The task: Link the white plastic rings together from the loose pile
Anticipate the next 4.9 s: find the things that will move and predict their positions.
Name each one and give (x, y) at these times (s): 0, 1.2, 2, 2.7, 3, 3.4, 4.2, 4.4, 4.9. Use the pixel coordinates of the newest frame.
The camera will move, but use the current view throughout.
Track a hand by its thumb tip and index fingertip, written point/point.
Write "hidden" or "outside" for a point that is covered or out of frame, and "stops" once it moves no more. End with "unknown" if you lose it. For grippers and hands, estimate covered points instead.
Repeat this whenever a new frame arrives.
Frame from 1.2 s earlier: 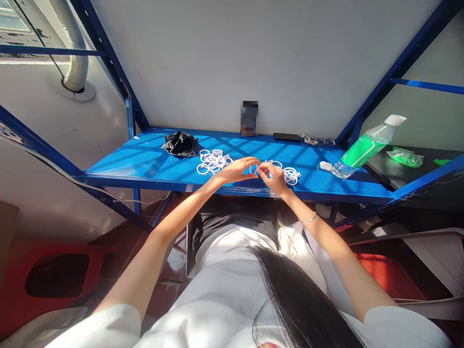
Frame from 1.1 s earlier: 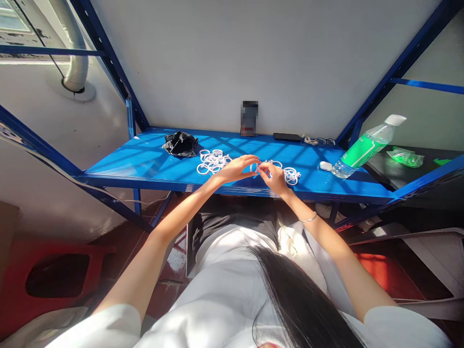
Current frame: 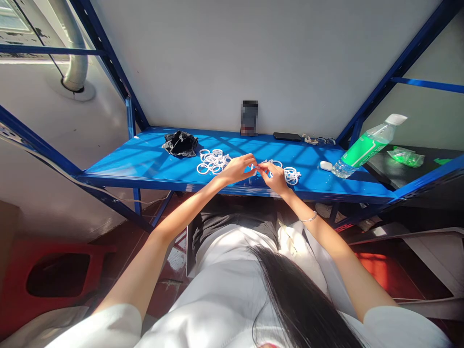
left hand: (257, 169)/(256, 168) (258, 171)/(259, 171) (258, 172)/(259, 172) (258, 171)/(258, 171) (259, 170)/(257, 171) (262, 166)/(258, 167) (257, 163)/(256, 170) (257, 161)/(257, 172) (260, 169)/(253, 180)
right hand: (258, 170)/(256, 168) (260, 172)/(259, 173) (261, 172)/(259, 174) (260, 172)/(258, 169) (262, 168)/(257, 162) (260, 169)/(255, 169) (259, 167)/(257, 169) (262, 165)/(259, 170) (263, 167)/(265, 177)

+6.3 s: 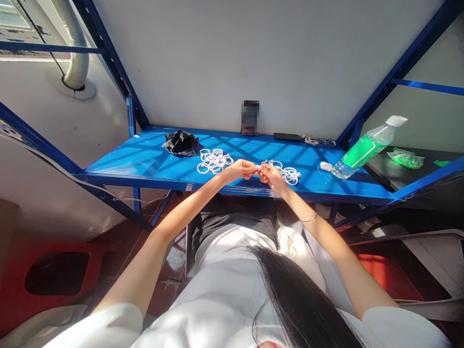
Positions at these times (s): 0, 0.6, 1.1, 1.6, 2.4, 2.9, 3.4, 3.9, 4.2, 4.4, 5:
left hand: (261, 168)/(252, 176) (260, 165)/(255, 167) (264, 177)/(262, 162) (257, 169)/(259, 156) stops
right hand: (261, 166)/(262, 174) (257, 168)/(255, 165) (262, 163)/(262, 163) (261, 164)/(260, 161) (262, 165)/(261, 166) stops

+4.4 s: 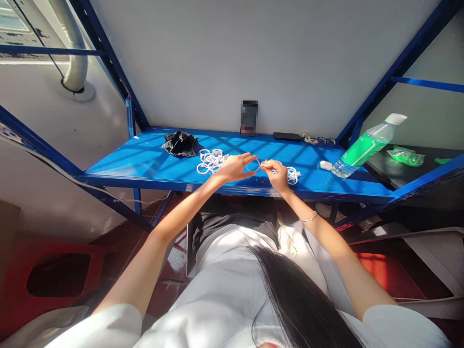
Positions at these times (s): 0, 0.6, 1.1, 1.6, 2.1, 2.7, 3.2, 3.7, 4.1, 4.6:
left hand: (257, 173)/(258, 158) (257, 171)/(257, 158) (259, 165)/(252, 173) (258, 161)/(256, 179) (260, 166)/(261, 168) (262, 173)/(261, 160) (262, 175)/(261, 164) stops

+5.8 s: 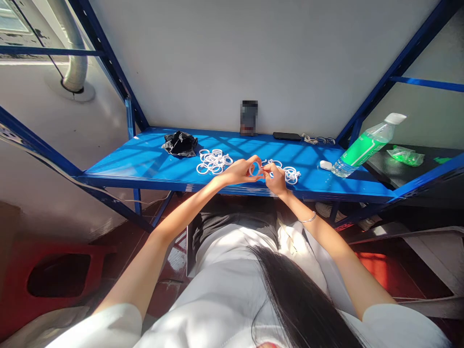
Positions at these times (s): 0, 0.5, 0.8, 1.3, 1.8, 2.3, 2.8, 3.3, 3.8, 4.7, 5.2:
left hand: (263, 178)/(261, 167) (262, 178)/(261, 167) (261, 176)/(261, 166) (261, 175)/(260, 165) (261, 179)/(260, 168) (259, 175)/(261, 162) (260, 175)/(261, 164) (261, 174)/(263, 163) (260, 175)/(262, 167) (256, 180)/(254, 175) (256, 180)/(255, 175)
right hand: (262, 170)/(262, 171) (261, 170)/(262, 171) (261, 170)/(261, 171) (261, 170)/(261, 166) (260, 172)/(260, 168) (260, 171)/(260, 166) (258, 171)/(257, 168) (260, 170)/(258, 169) (258, 170)/(256, 168) (252, 175)/(251, 173) (252, 175)/(250, 175)

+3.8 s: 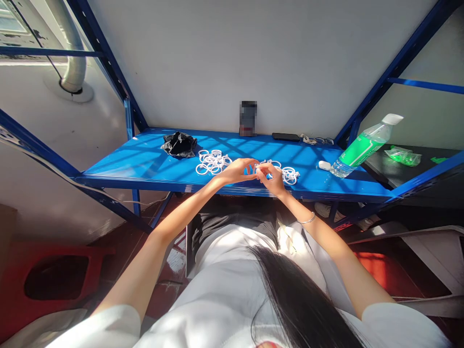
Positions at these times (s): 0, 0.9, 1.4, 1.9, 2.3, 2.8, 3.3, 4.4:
white plastic ring with clip: (257, 169) (251, 174) (247, 174) (250, 173) (250, 173) (253, 170) (245, 164) (259, 168)
left hand: (259, 176)/(261, 168) (255, 180)/(253, 176) (255, 181)/(254, 175) (257, 178)/(258, 173) (259, 177)/(258, 176) (257, 179)/(260, 167) (249, 170)/(250, 159) unknown

